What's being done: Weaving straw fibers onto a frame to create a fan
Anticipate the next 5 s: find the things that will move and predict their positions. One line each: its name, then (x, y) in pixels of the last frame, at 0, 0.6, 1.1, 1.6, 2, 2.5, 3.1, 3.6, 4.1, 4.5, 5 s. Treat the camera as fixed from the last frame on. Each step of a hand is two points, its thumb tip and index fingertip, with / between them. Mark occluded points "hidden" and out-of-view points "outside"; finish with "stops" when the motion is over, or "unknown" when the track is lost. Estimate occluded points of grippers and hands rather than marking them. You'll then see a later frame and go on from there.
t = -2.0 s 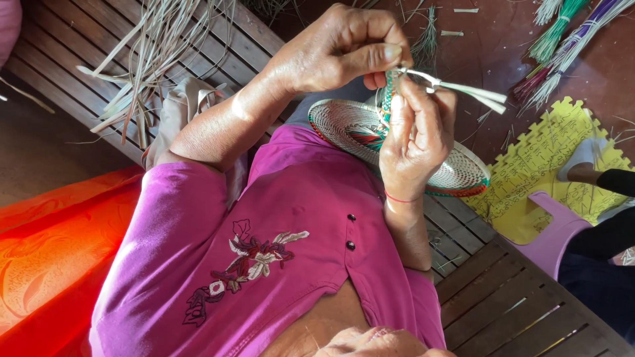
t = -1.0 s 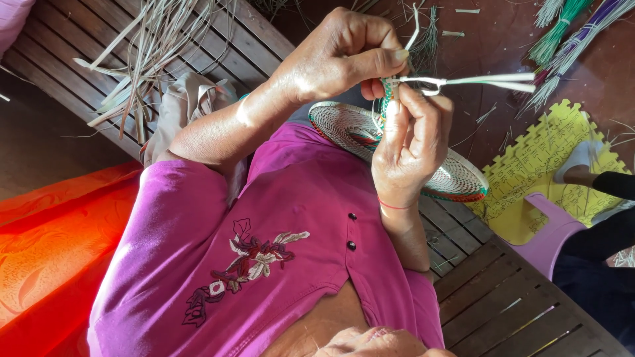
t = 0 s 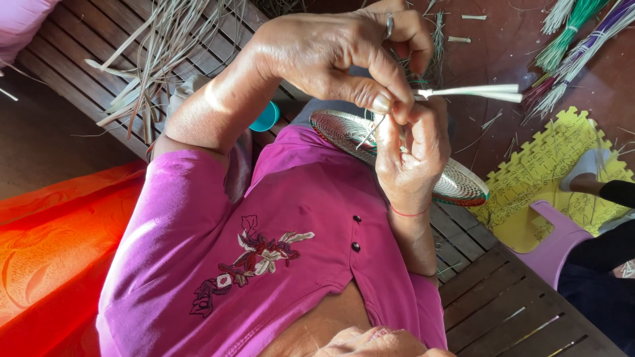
woven straw fan: (392, 147) (392, 148) (391, 146) (393, 146) (392, 146) (393, 146) (394, 147) (393, 146) (391, 144) (394, 134) (387, 116)
left hand: (387, 113)/(408, 120) (384, 91)/(361, 84) (381, 79)/(366, 73) (382, 85)/(371, 76) (382, 84)/(371, 74) (381, 88)/(368, 81) (381, 103)/(378, 74) (382, 103)/(407, 67) (392, 104)/(394, 87) (405, 46)/(397, 51) (412, 29)/(414, 36)
right hand: (392, 111)/(396, 118) (382, 109)/(388, 101) (378, 102)/(388, 102) (380, 102)/(391, 102) (380, 101)/(388, 102) (378, 101)/(387, 104) (389, 101)/(390, 101) (388, 107)/(388, 111) (393, 121)/(387, 123) (432, 141)/(452, 125) (373, 143)/(388, 142)

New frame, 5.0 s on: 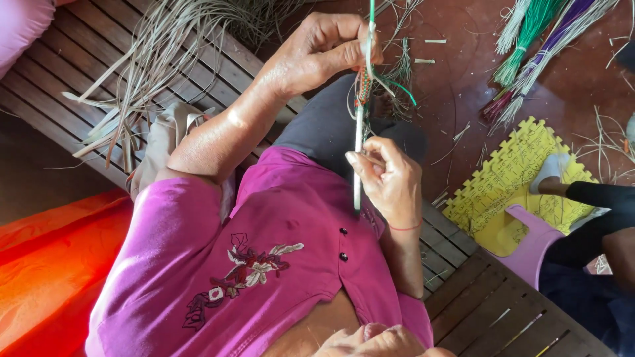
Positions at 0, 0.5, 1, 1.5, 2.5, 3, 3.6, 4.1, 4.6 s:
woven straw fan: (360, 129) (358, 120) (362, 116) (356, 96) (374, 100) (362, 101) (351, 103) (343, 96) (345, 96)
left hand: (374, 52)/(377, 57) (364, 21)/(382, 41) (358, 69)/(360, 66) (351, 30)/(355, 42) (341, 41)/(352, 50) (350, 77)/(362, 75) (162, 39)/(214, 15) (291, 104)/(292, 64) (309, 67)/(322, 52)
right hand: (350, 155)/(364, 153) (352, 136)/(362, 130) (355, 133)/(362, 130) (345, 140)/(345, 132) (345, 144)/(344, 130) (341, 158)/(335, 144) (335, 154)/(327, 142) (326, 139)/(321, 141) (317, 139)/(320, 134)

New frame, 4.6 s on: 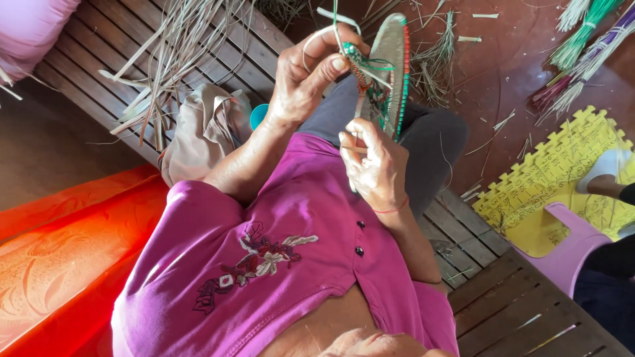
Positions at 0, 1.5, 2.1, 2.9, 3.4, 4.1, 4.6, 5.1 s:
woven straw fan: (380, 91) (434, 121) (448, 134) (447, 136) (445, 128) (437, 158) stops
left hand: (343, 61)/(358, 42) (419, 97)/(438, 91) (482, 81)/(506, 73) (434, 133)/(468, 125) (440, 115)/(461, 117) (462, 130)/(486, 133) (459, 129)/(482, 129) (464, 124)/(487, 127)
right hand: (346, 135)/(349, 130) (416, 122)/(415, 137) (485, 134)/(462, 132) (431, 149)/(429, 157) (423, 135)/(422, 142) (448, 153)/(452, 159) (467, 152)/(466, 156) (464, 145)/(466, 147)

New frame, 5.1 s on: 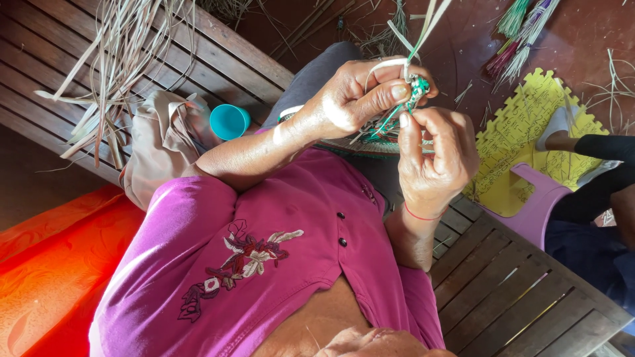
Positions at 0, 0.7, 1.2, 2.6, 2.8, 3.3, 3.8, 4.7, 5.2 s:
woven straw fan: (387, 129) (380, 129) (378, 130) (375, 131) (377, 132) (380, 140) (377, 143) (375, 145) (378, 148)
left hand: (406, 91)/(431, 92) (398, 98)/(424, 95) (400, 94)/(420, 97) (397, 106)/(412, 98) (393, 94)/(413, 91) (399, 108)/(420, 112) (389, 123)/(415, 112) (381, 130)/(401, 112) (386, 119)/(404, 106)
right hand: (411, 112)/(414, 115) (402, 119)/(396, 124) (396, 119)/(390, 126) (396, 128)/(387, 132) (388, 134)/(389, 131) (402, 126)/(407, 126) (392, 126)/(402, 132) (383, 128)/(384, 141) (383, 130)/(378, 140)

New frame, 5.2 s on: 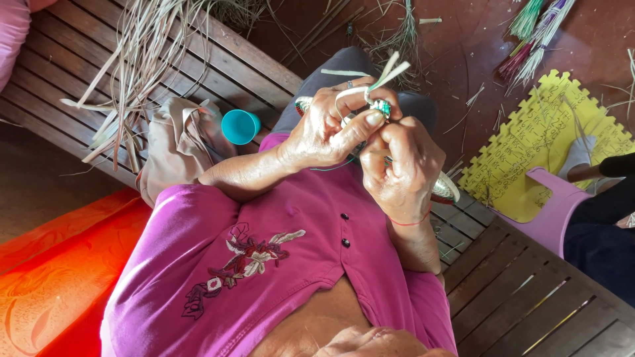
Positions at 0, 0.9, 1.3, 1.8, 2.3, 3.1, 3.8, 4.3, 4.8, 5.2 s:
woven straw fan: (377, 147) (370, 144) (371, 145) (371, 146) (369, 141) (372, 147) (374, 144) (368, 148) (363, 146) (362, 161)
left hand: (383, 117)/(401, 104) (375, 105)/(402, 109) (380, 122)/(404, 105) (376, 117)/(404, 107) (380, 110)/(395, 90) (372, 89)/(396, 91) (373, 95)/(392, 88) (365, 109)/(386, 88) (364, 106)/(386, 94) (382, 167)/(408, 133)
right hand: (382, 129)/(377, 139) (382, 123)/(391, 134) (402, 131)/(398, 137) (382, 130)/(385, 134) (381, 124)/(379, 138) (376, 116)/(388, 115) (384, 131)/(385, 123) (368, 123)/(371, 135) (374, 126)/(373, 141) (397, 168)/(396, 179)

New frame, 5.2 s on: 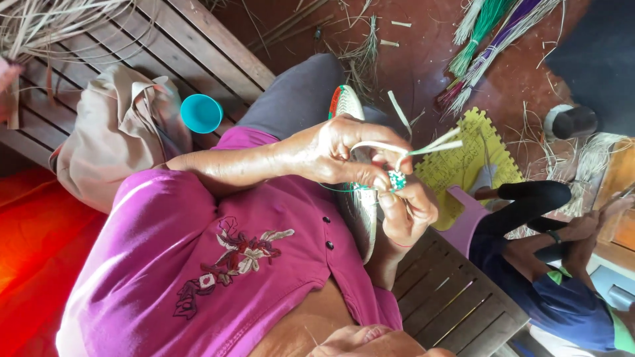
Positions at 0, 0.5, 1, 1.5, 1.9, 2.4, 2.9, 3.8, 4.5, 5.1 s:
woven straw fan: (357, 178) (364, 180) (369, 177) (374, 175) (373, 172) (371, 172) (373, 174) (405, 142) (395, 176) (381, 172)
left hand: (387, 190)/(413, 163) (395, 168)/(405, 163) (412, 206)/(404, 171) (407, 164)/(410, 162) (401, 171)/(406, 159) (413, 181)/(398, 167) (415, 189)/(393, 171) (419, 131)/(431, 107) (391, 160)/(414, 142) (381, 160)/(396, 138)
right hand: (382, 187)/(378, 196) (405, 201)/(404, 198) (420, 200)/(420, 199) (423, 201)/(426, 200) (424, 196)/(425, 197) (421, 197)/(424, 196) (419, 198)/(424, 200) (407, 151)/(413, 151) (395, 160)/(399, 159) (376, 158)/(375, 165)

